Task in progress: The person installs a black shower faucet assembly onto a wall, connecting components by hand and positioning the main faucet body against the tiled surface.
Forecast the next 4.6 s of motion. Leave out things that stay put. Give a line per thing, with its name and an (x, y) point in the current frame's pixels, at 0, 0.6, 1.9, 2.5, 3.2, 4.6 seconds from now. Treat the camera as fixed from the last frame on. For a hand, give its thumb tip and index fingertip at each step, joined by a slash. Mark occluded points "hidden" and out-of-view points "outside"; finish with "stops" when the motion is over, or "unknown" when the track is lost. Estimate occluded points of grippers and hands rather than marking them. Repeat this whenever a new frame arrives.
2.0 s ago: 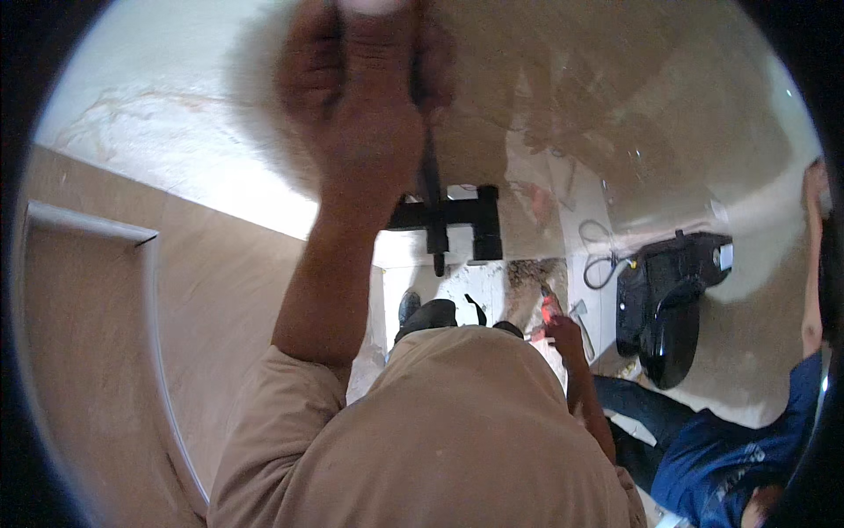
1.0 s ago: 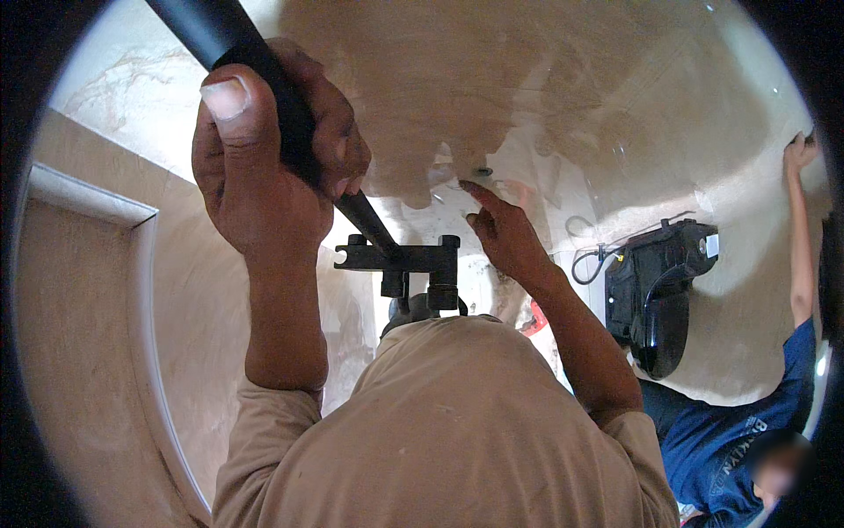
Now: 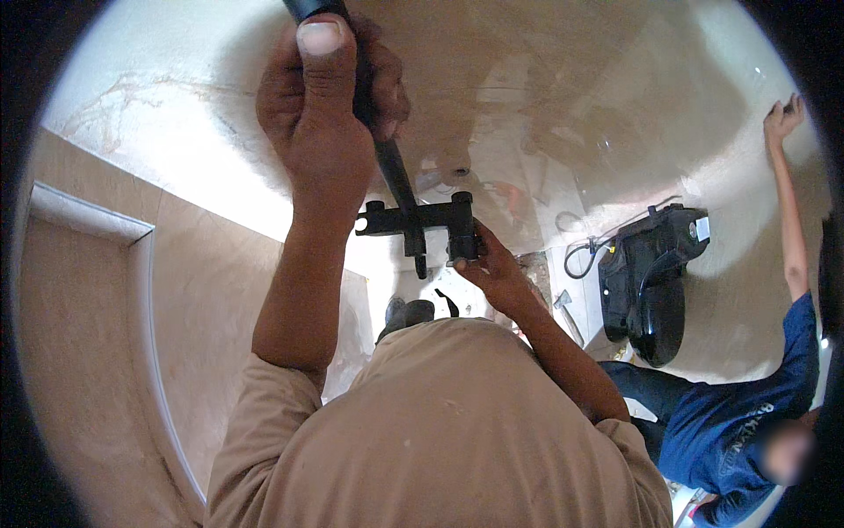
black shower faucet with riser pipe: (411, 218) (406, 210) (414, 244) (420, 254) (415, 267) (468, 264)
left hand: (313, 19)/(366, 45) (309, 3)/(353, 40) (381, 33)/(403, 41) (349, 35)/(397, 69) (377, 75)/(405, 91) (477, 44)/(496, 78)
right hand: (456, 258)/(469, 221) (444, 253)/(458, 208) (452, 277)/(465, 237) (454, 291)/(470, 249) (454, 290)/(457, 250) (496, 289)/(508, 255)

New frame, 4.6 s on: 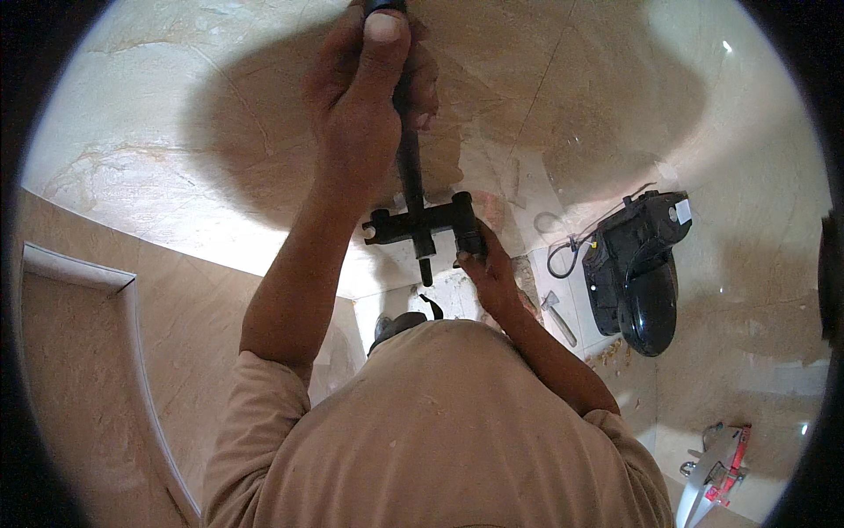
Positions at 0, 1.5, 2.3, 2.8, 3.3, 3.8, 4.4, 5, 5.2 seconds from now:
black shower faucet with riser pipe: (418, 222) (361, 233) (372, 226) (366, 224) (327, 229) (311, 255) (391, 216) (415, 216) (411, 220)
left hand: (372, 13)/(405, 40) (314, 1)/(357, 29) (302, 25)/(349, 48) (256, 21)/(332, 37) (280, 12)/(337, 28) (263, 10)/(316, 45) (263, 50)/(285, 67) (235, 38)/(295, 52) (242, 40)/(294, 47)
right hand: (461, 254)/(473, 221) (430, 251)/(442, 213) (434, 254)/(448, 215) (427, 261)/(442, 217) (506, 260)/(506, 244) (525, 331)/(530, 328) (537, 350)/(536, 350) (527, 370)/(528, 371) (503, 318)/(512, 304)

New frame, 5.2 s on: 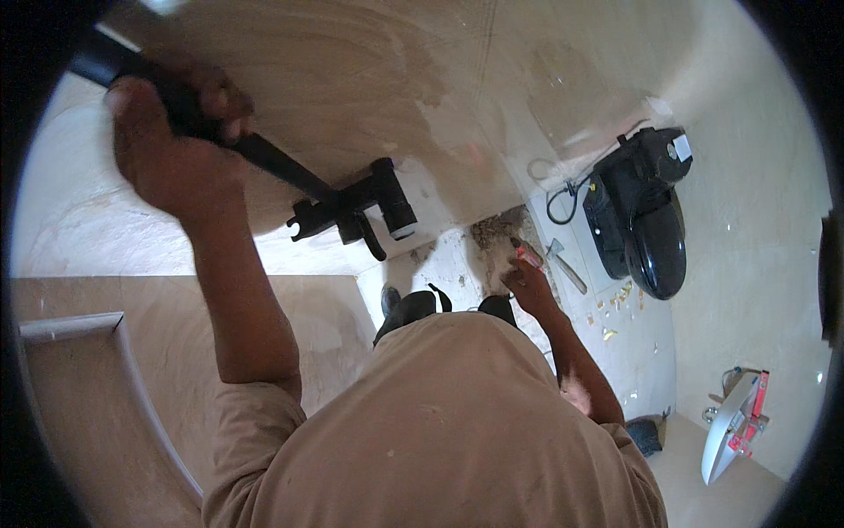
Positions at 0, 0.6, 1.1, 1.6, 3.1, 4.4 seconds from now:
black shower faucet with riser pipe: (342, 205) (325, 217) (397, 194) (418, 171) (458, 169) (442, 155)
left hand: (117, 90)/(176, 68) (119, 101)/(193, 90) outside/(350, 2) outside outside outside
right hand: (501, 279)/(509, 263) (394, 240)/(404, 185) (459, 214)/(470, 171) (473, 189)/(481, 152) (453, 196)/(473, 171) (484, 176)/(492, 155)

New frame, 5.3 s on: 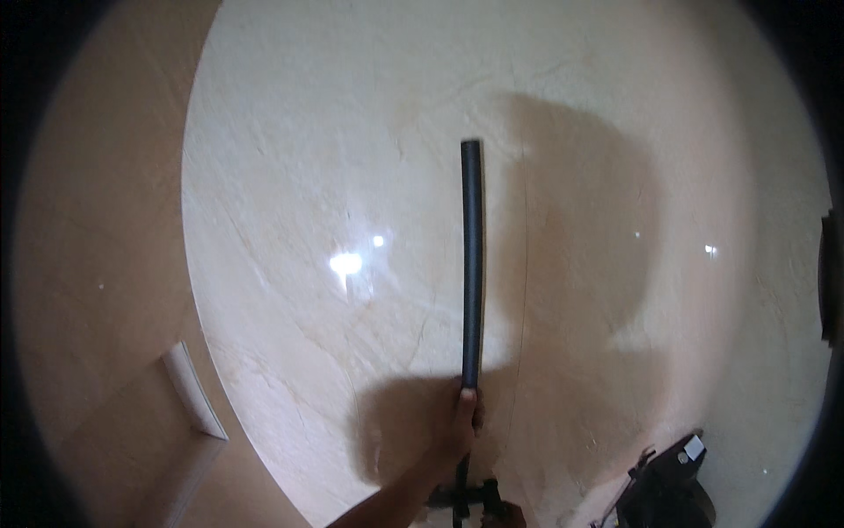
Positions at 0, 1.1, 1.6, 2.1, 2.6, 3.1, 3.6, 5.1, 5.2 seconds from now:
black shower faucet with riser pipe: (462, 494) (419, 514) (410, 516) (369, 515) (363, 508) (361, 503) (364, 503) outside outside
left hand: (469, 387)/(477, 399) (417, 388)/(430, 416) (405, 383)/(423, 405) (331, 388)/(356, 405) (317, 390)/(346, 406) (317, 382)/(344, 401) (312, 386)/(341, 403) outside outside
right hand: (480, 512)/(487, 501) outside/(476, 527) outside outside outside outside outside/(423, 524) outside outside

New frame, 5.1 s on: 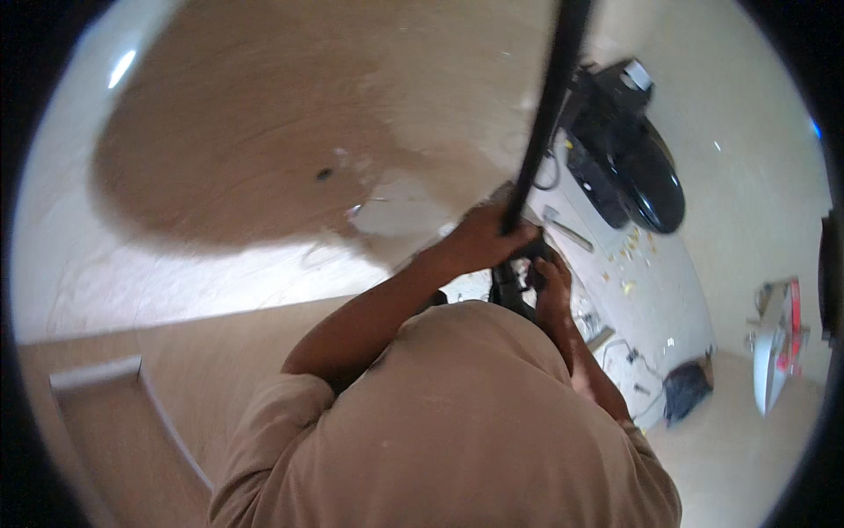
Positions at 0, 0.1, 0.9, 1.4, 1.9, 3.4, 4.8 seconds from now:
black shower faucet with riser pipe: (512, 248) (510, 257) (548, 249) (495, 266) (487, 271) (723, 272) (673, 238)
left hand: (535, 229)/(520, 225) (526, 232)/(515, 239) (558, 236)/(543, 231) (518, 246)/(504, 246) (523, 232)/(502, 240) (760, 258)/(742, 248) (703, 219)/(689, 214)
right hand: (536, 261)/(528, 245) (537, 265)/(533, 250) (564, 274)/(567, 260) (486, 294)/(505, 282) (467, 318)/(506, 288) (696, 266)/(724, 250) (674, 310)/(668, 287)

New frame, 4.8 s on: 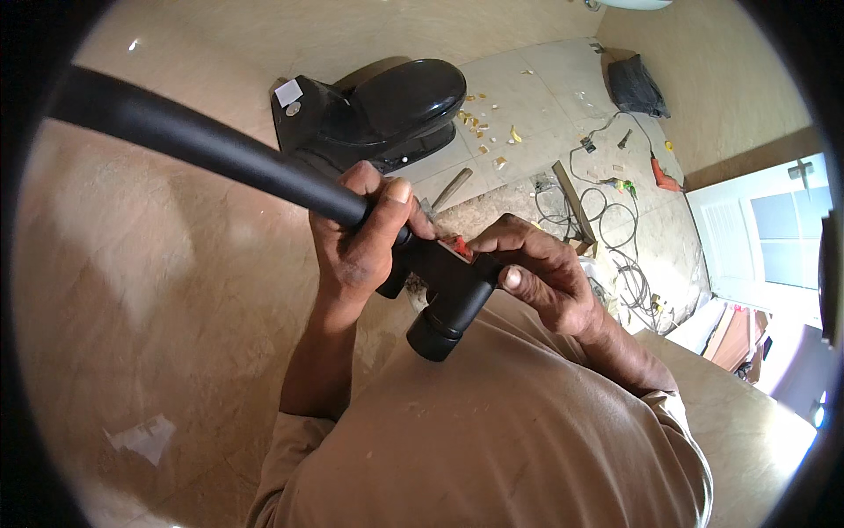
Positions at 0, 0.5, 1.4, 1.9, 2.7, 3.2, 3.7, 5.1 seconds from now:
black shower faucet with riser pipe: (419, 253) (414, 217) (411, 199) (407, 200) (439, 200) stops
left hand: (404, 182)/(395, 212) (400, 141)/(398, 173) (372, 122)/(393, 150) (367, 127)/(384, 160) (416, 142)/(422, 163) (419, 151)/(423, 172) (420, 156)/(421, 173) (414, 147)/(424, 171)
right hand: (508, 277)/(487, 250) (471, 201)/(455, 205) (465, 137)/(443, 158) (484, 221)/(486, 245) (462, 199)/(448, 223) (451, 229)/(475, 224) (462, 205)/(457, 233) (470, 195)/(462, 231)

